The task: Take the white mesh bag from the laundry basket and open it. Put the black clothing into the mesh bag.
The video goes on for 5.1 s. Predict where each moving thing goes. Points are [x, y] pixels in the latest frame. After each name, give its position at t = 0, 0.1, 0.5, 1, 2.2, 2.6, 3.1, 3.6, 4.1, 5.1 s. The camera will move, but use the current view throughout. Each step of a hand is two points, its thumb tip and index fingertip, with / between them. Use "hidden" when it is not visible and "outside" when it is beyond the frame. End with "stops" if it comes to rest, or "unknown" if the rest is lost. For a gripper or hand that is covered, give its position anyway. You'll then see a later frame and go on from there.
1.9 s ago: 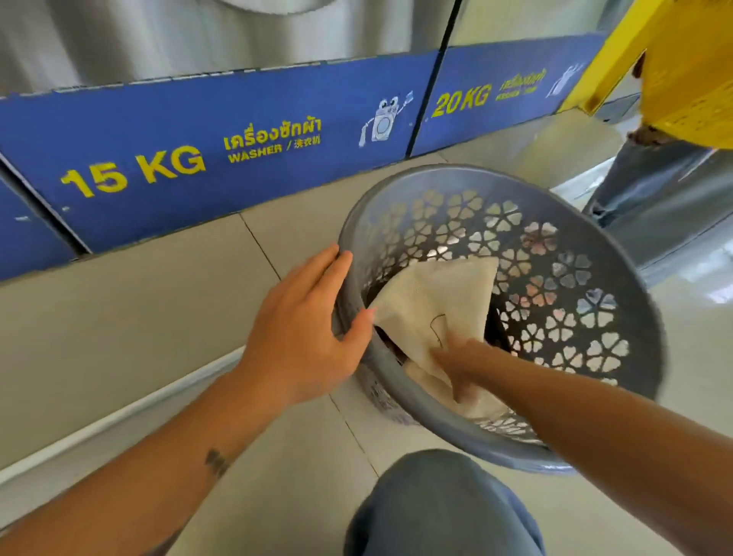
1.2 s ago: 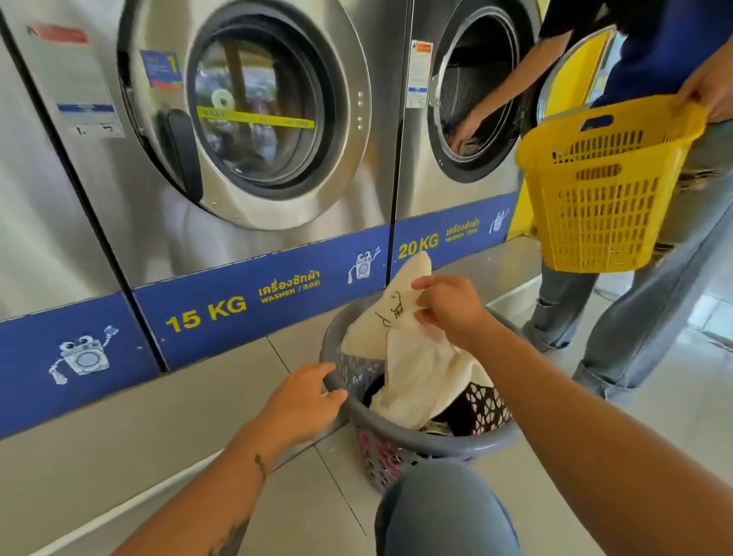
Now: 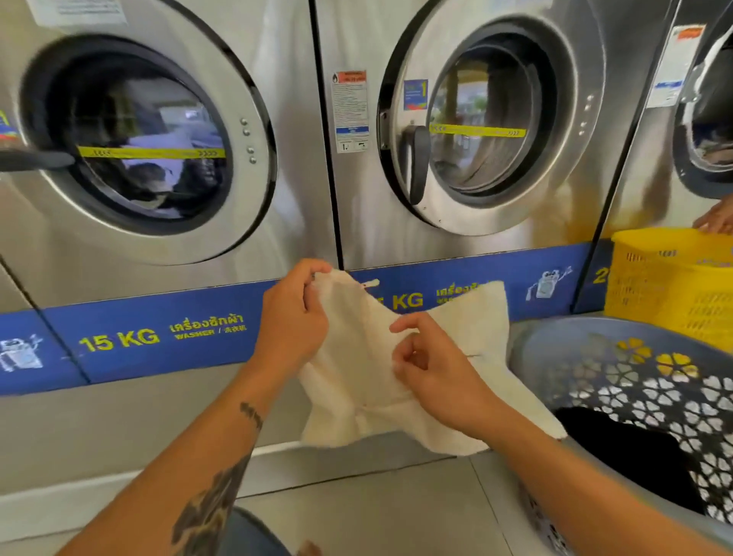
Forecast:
white mesh bag: [395, 373] [360, 401] [396, 456] [459, 398] [476, 421] [471, 416] [455, 430] [433, 447] [442, 419] [438, 415]
black clothing with patterned trim: [630, 453] [630, 453] [630, 453] [630, 453] [630, 453] [600, 436] [512, 367] [511, 377] [503, 388] [491, 397]
left hand: [304, 285]/[331, 271] [288, 290]/[311, 278] [359, 401]/[371, 369] [429, 365]/[452, 317] [458, 371]/[477, 358] [461, 351]/[479, 338] [449, 341]/[476, 330] [435, 342]/[455, 321] [453, 335]/[476, 312] [457, 346]/[484, 326]
right hand: [400, 361]/[392, 334] [386, 371]/[373, 344] [441, 404]/[422, 386] [509, 391]/[486, 374] [587, 474]/[577, 448] [586, 396]/[578, 399] [526, 374]/[512, 368] [517, 416]/[483, 415] [507, 400]/[494, 349] [507, 416]/[508, 358]

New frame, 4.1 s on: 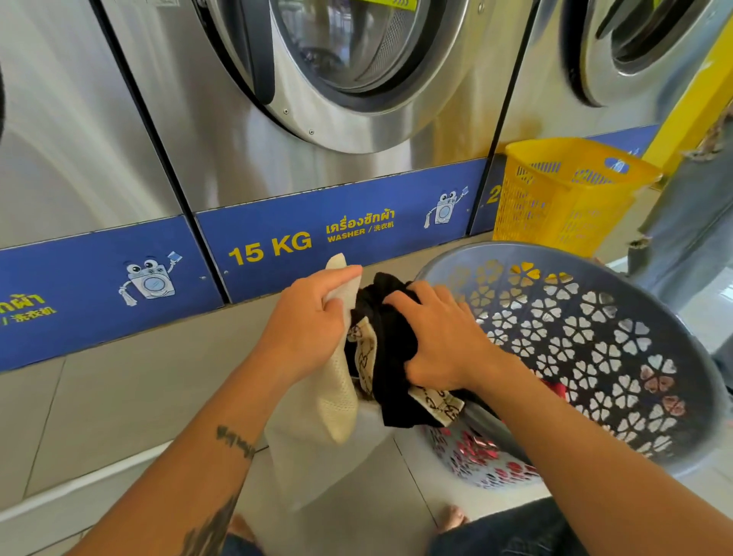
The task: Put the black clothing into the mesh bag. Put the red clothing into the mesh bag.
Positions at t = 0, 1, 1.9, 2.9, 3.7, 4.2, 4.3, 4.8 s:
white mesh bag: [321, 413] [311, 415] [285, 505] [316, 471] [351, 464] [374, 453] [375, 443] [354, 422]
black clothing with patterned trim: [395, 355] [382, 370] [311, 453] [339, 427] [361, 436] [388, 417] [390, 407] [361, 395]
red clothing: [554, 393] [554, 393] [554, 393] [554, 393] [554, 393] [554, 393] [554, 393] [492, 386]
left hand: [329, 296]/[358, 260] [333, 313]/[367, 281] [241, 410]/[278, 358] [294, 362]/[328, 329] [337, 378]/[352, 370] [359, 341]/[377, 357] [363, 338]/[385, 353] [341, 353]/[363, 355]
right hand: [402, 366]/[385, 302] [402, 385]/[402, 312] [331, 482]/[312, 428] [365, 452]/[340, 407] [473, 353]/[448, 340] [501, 396]/[471, 369] [493, 407]/[466, 369] [473, 418]/[463, 396]

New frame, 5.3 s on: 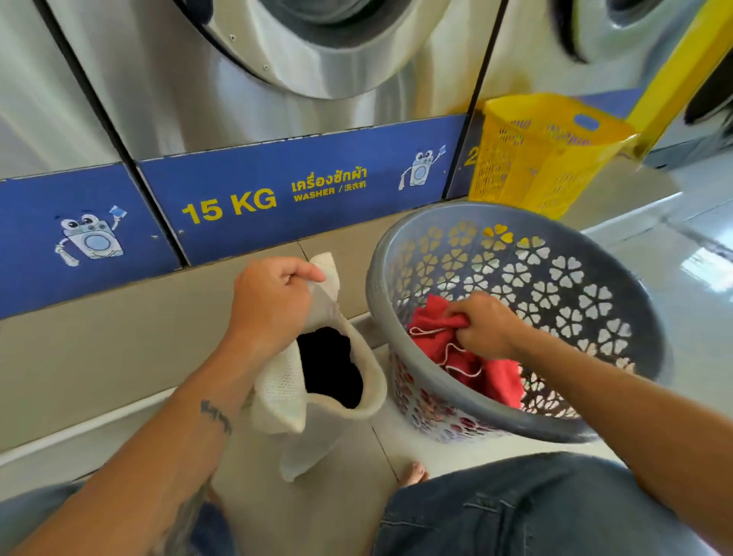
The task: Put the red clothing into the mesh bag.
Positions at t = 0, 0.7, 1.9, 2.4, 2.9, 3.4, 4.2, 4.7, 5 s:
white mesh bag: [318, 395] [282, 430] [186, 530] [161, 546] [149, 515] [171, 408] [165, 444] [148, 526] [142, 542]
red clothing: [464, 355] [394, 341] [229, 527] [224, 503] [197, 505] [146, 519] [155, 513] [156, 510] [137, 538]
left hand: [293, 276]/[324, 275] [297, 245]/[316, 231] [189, 439]/[214, 413] [164, 427]/[188, 406] [148, 425]/[173, 404] [161, 411]/[177, 392] [141, 412]/[151, 390] [149, 416]/[170, 396] [152, 419]/[173, 400]
right hand: [469, 333]/[447, 331] [334, 393]/[314, 375] [250, 511]/[228, 471] [227, 477]/[234, 433] [214, 489]/[229, 448] [188, 464]/[174, 455] [170, 524]/[224, 426] [229, 480]/[212, 437] [196, 508]/[171, 471]

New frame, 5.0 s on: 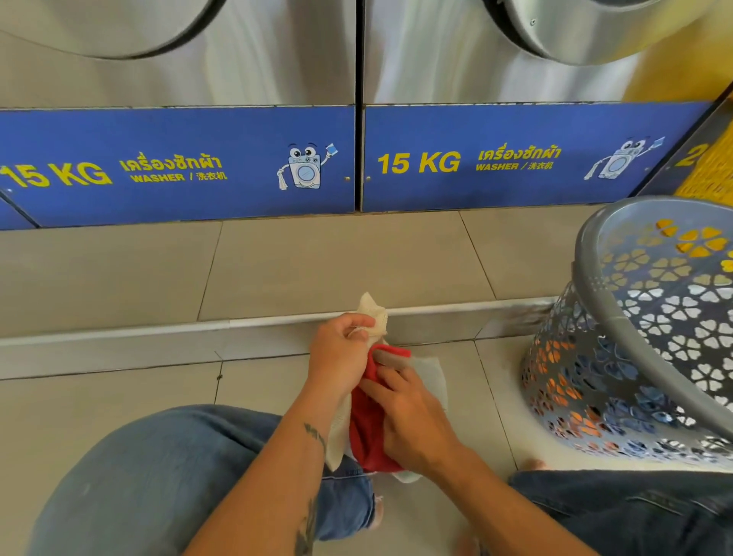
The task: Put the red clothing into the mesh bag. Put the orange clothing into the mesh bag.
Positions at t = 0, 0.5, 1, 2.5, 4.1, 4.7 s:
white mesh bag: [344, 424] [392, 432] [406, 457] [462, 428] [525, 371] [527, 427]
red clothing: [372, 418] [403, 415] [410, 416] [470, 390] [523, 337] [529, 383]
orange clothing: [567, 395] [567, 395] [567, 395] hidden [617, 376] outside
left hand: [360, 331]/[378, 321] [382, 336]/[401, 325] [376, 343]/[395, 333] [444, 327]/[481, 339] [499, 299]/[530, 288] [500, 325]/[522, 319]
right hand: [377, 416]/[358, 378] [390, 405]/[391, 386] [419, 433]/[433, 385] [546, 394]/[511, 371] [585, 357]/[567, 338] outside

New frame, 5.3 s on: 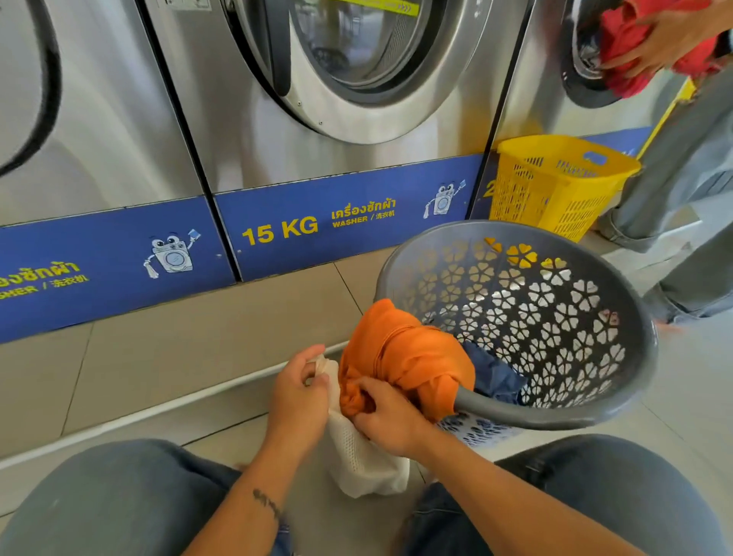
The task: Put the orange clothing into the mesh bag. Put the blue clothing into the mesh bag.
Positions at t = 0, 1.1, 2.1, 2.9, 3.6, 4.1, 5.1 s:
white mesh bag: [361, 453] [361, 458] [302, 478] [311, 473] [363, 437] [403, 410] [375, 390]
red clothing: hidden hidden hidden hidden [394, 421] [414, 402] [389, 376]
orange clothing: [403, 358] [359, 346] [329, 429] [317, 414] [375, 406] [406, 392] [375, 374]
left hand: [319, 380]/[328, 344] [310, 380]/[319, 375] [287, 389]/[299, 382] [294, 380]/[309, 376] [347, 334]/[363, 326] [388, 322]/[398, 314] [362, 322]/[370, 315]
right hand: [358, 417]/[348, 412] [356, 386]/[342, 372] [345, 451]/[354, 419] [304, 417]/[320, 389] [416, 340]/[395, 318] [498, 351]/[470, 320] [462, 382]/[457, 381]

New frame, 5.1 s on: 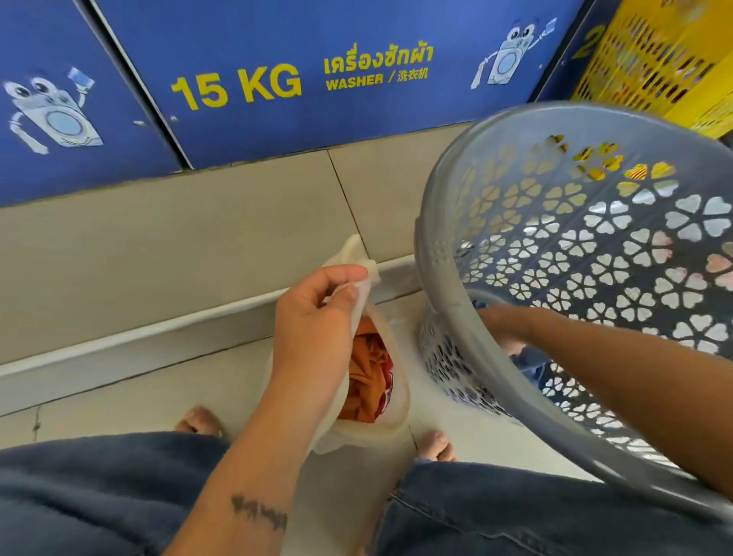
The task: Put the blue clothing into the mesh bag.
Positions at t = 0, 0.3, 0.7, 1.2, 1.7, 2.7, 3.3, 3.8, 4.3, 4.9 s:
white mesh bag: [361, 401] [334, 437] [298, 530] outside [339, 544] [277, 549] [268, 552] [248, 555] [266, 513] [268, 516]
red clothing: [386, 378] [378, 407] [370, 486] hidden hidden hidden hidden hidden hidden hidden
orange clothing: [364, 373] [343, 393] [321, 469] [306, 545] [364, 524] hidden hidden hidden hidden hidden
blue clothing: [527, 361] [502, 303] [605, 485] [449, 422] [451, 415] [355, 475] [270, 508] [311, 443] [320, 435] [300, 404]
left hand: [352, 278]/[366, 268] [314, 302]/[332, 288] [275, 363]/[285, 335] [263, 371]/[279, 342] [326, 363]/[347, 332] [233, 396]/[247, 371] [218, 382]/[223, 362] [236, 428]/[249, 423] [249, 410]/[263, 348] [207, 452]/[251, 417]
right hand: [485, 346]/[477, 340] [530, 285]/[530, 290] [625, 352]/[659, 408] [297, 508]/[295, 488] [467, 381]/[495, 309] [376, 442]/[333, 349] [311, 439]/[276, 442] [282, 441]/[298, 392] [337, 457]/[330, 364] [298, 460]/[281, 423]

